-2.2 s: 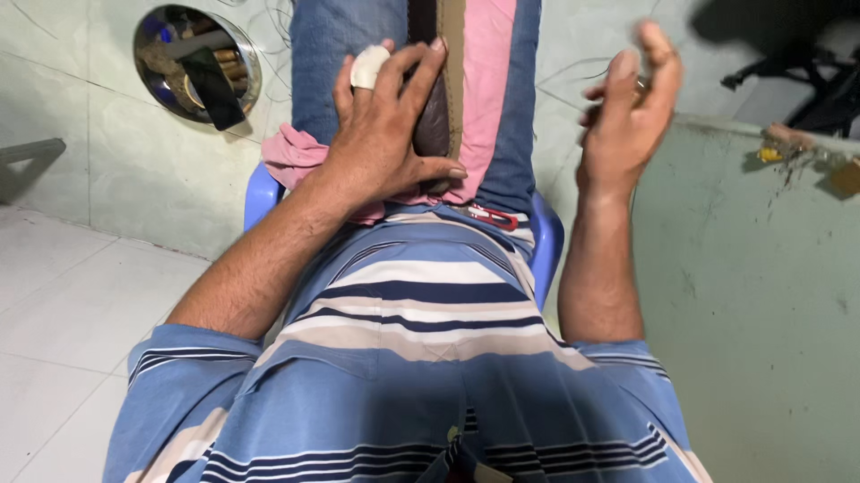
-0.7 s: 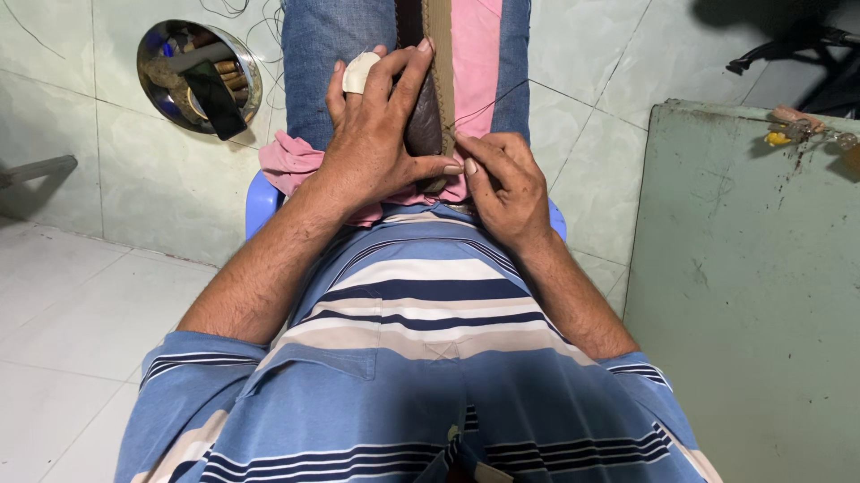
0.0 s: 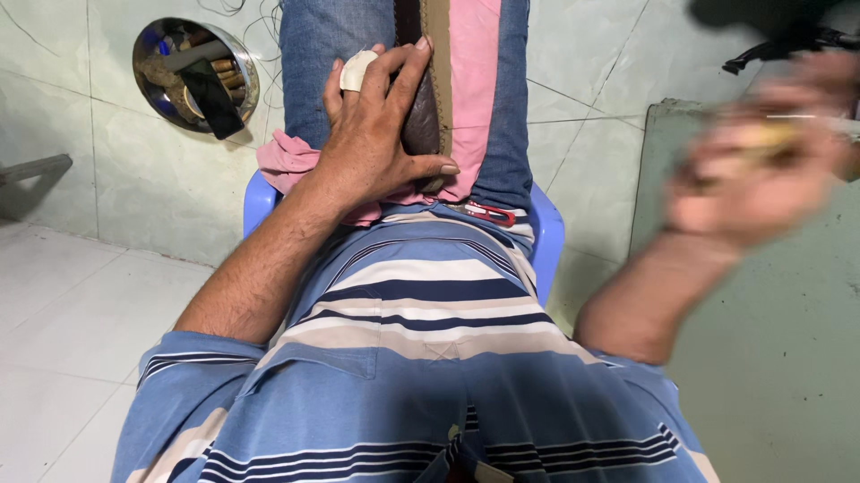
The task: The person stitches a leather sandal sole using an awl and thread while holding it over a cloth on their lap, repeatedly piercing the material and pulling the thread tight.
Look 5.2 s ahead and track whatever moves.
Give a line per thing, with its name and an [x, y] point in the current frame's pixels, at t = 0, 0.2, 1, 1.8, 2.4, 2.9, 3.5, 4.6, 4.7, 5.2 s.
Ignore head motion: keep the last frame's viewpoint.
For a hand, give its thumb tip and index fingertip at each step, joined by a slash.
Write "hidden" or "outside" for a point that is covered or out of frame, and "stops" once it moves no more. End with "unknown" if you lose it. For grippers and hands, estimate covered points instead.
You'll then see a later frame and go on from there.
brown leather sandal: [429, 89] [425, 87] [434, 74] [437, 73] [432, 69] [428, 69] [425, 76] stops
wooden-handled awl: [759, 137] [836, 190] [500, 148] stops
dark stitching thread: [564, 121] [581, 167] [476, 122] [476, 138] [467, 148] [466, 150] [462, 148] stops
left hand: [455, 177]/[421, 48] [419, 155]/[407, 36] [372, 133]/[424, 60] [368, 97]/[413, 63] [359, 63]/[373, 51] [265, 20]/outside [334, 75]/[340, 92] [375, 116]/[350, 91] [391, 138]/[360, 114] [320, 36]/[353, 76]
right hand: [814, 124]/[816, 76] outside [458, 150]/[469, 135] [461, 158]/[474, 153] [462, 158]/[476, 157] [460, 157]/[472, 156] stops

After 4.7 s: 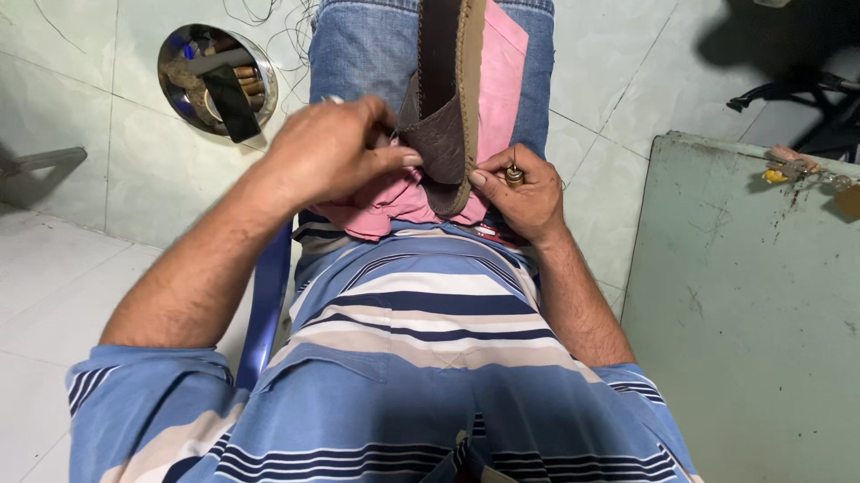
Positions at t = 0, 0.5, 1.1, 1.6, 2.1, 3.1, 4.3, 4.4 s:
brown leather sandal: [447, 101] [451, 104] [458, 106] [463, 113] [467, 108] [453, 110] stops
wooden-handled awl: [513, 174] [515, 176] [517, 174] [522, 182] [530, 167] [535, 145] [579, 158] hidden
dark stitching thread: [474, 166] [477, 168] [477, 165] [485, 173] [489, 164] [481, 162] [491, 116] [497, 118]
left hand: [416, 156]/[387, 132] [368, 64]/[393, 100] [472, 175]/[431, 98] [495, 185]/[456, 58] [487, 178]/[474, 69] [486, 181]/[460, 73] [469, 159]/[462, 70] [469, 167]/[464, 69]
right hand: [476, 173]/[486, 173] [478, 175]/[487, 174] [487, 168]/[491, 169] [499, 185]/[486, 178] [506, 166]/[496, 165] [525, 106]/[520, 129] [559, 143]/[562, 114] [534, 170]/[537, 129]

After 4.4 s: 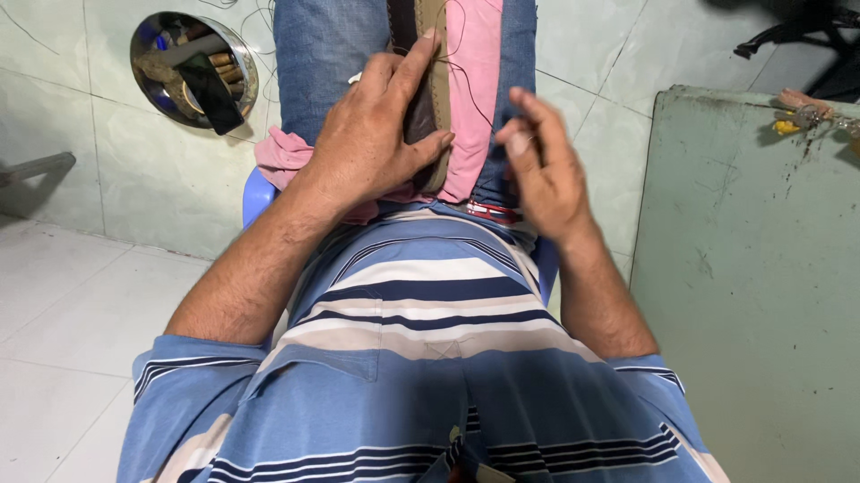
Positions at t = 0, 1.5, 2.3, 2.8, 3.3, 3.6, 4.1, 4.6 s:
wooden-handled awl: hidden [488, 179] [489, 177] [493, 178] [490, 177] [491, 177] [488, 160] [483, 177]
left hand: [447, 142]/[429, 33] [434, 118]/[431, 35] [438, 119]/[435, 35] [438, 117]/[433, 36] [439, 117]/[433, 35] [438, 115]/[433, 35] [425, 99]/[431, 37] [427, 100]/[433, 36]
right hand: [515, 139]/[516, 94] [465, 168]/[455, 140] [466, 165]/[459, 132] [472, 166]/[463, 132] [467, 163]/[458, 130] [469, 160]/[459, 131] [474, 151]/[468, 121] [469, 166]/[456, 133]

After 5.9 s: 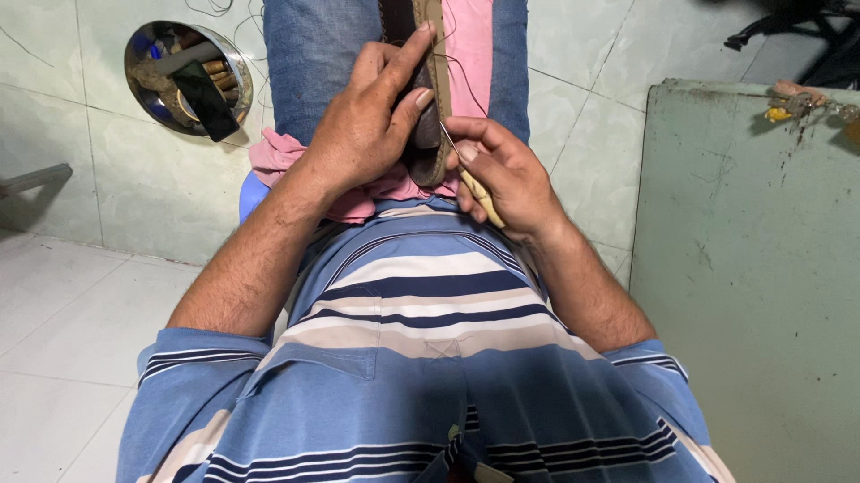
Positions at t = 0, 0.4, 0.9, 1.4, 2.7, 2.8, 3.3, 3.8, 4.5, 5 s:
brown leather sandal: [425, 81] [424, 81] [422, 81] [422, 78] [423, 79] [419, 82] [413, 81] [410, 67] [412, 70] [425, 88]
wooden-handled awl: [473, 184] [481, 160] [482, 164] [483, 168] hidden hidden [681, 160] [488, 134] [499, 133] [499, 152]
dark stitching thread: [465, 78] [465, 78] [465, 78] [465, 78] [468, 94] [494, 106] [559, 125] [448, 125] [454, 127] [456, 155]
left hand: [423, 97]/[424, 27] [423, 98]/[422, 31] [420, 97]/[421, 33] [420, 95]/[421, 31] [418, 94]/[420, 30] [415, 95]/[418, 32] [387, 81]/[395, 28] [340, 101]/[352, 90] [332, 33]/outside [469, 165]/[428, 40]
right hand: [460, 151]/[446, 125] [456, 165]/[456, 127] [487, 148]/[474, 118] [464, 162]/[450, 124] [487, 144]/[487, 105] [576, 125]/[566, 94] [736, 89]/[761, 59] [455, 139]/[464, 115] [467, 134]/[465, 131] [473, 152]/[462, 158]

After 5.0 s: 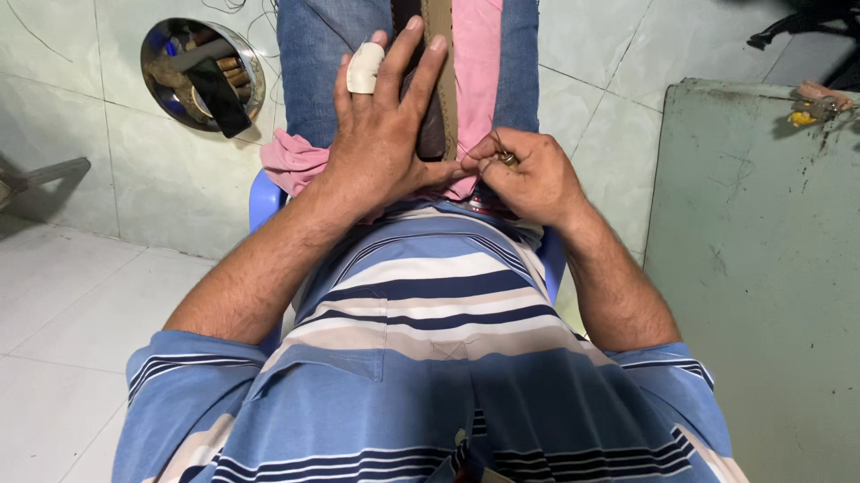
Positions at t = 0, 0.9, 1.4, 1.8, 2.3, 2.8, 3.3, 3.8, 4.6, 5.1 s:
brown leather sandal: [434, 90] [429, 88] [430, 87] [431, 88] [432, 85] [432, 86] [429, 86] [424, 78] [428, 72] [424, 68]
wooden-handled awl: [508, 157] [488, 146] [518, 113] hidden hidden hidden [640, 153] [606, 130] [503, 149] [501, 147]
dark stitching thread: [464, 158] [452, 133] [470, 120] [451, 132] [495, 115] [494, 117] [533, 116] [502, 141] [463, 138] [460, 139]
left hand: [477, 169]/[438, 42] [467, 181]/[434, 42] [458, 192]/[435, 41] [465, 186]/[437, 43] [461, 187]/[436, 42] [458, 185]/[435, 40] [455, 185]/[434, 40] [391, 137]/[395, 72] [367, 118]/[378, 62] [296, 9]/[324, 44]
right hand: [481, 156]/[470, 161] [450, 140]/[460, 107] [487, 100]/[490, 98] [461, 130]/[459, 126] [481, 172]/[469, 139] [474, 168]/[462, 140] [667, 141]/[671, 93] [583, 124]/[600, 104] [470, 147]/[471, 145] [467, 145]/[469, 145]

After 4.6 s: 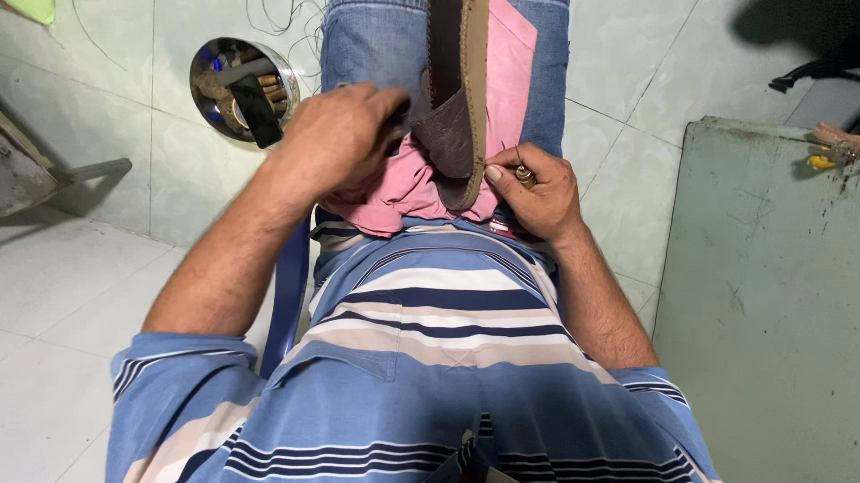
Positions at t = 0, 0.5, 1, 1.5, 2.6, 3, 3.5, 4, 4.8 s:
brown leather sandal: [457, 99] [453, 96] [452, 101] [452, 102] [459, 120] [458, 115] [450, 113] stops
wooden-handled awl: [523, 173] [521, 171] [519, 171] [523, 168] [525, 184] [536, 176] [533, 162] [670, 99] [766, 181]
dark stitching thread: [485, 161] [484, 161] [481, 165] [482, 162] [486, 176] [489, 172] [479, 166] [529, 120] [585, 141]
left hand: [399, 137]/[412, 88] [351, 41]/[372, 71] [415, 122]/[439, 109] [417, 90]/[431, 82] [488, 198]/[470, 83] [484, 203]/[469, 79] [484, 186]/[458, 73] [472, 186]/[456, 77] [454, 164]/[455, 82]
right hand: [491, 169]/[492, 168] [489, 168]/[491, 167] [488, 169]/[490, 166] [490, 166]/[493, 167] [499, 184]/[492, 180] [502, 182]/[505, 191] [522, 102]/[527, 128] [650, 72]/[647, 43] [747, 154]/[751, 139]

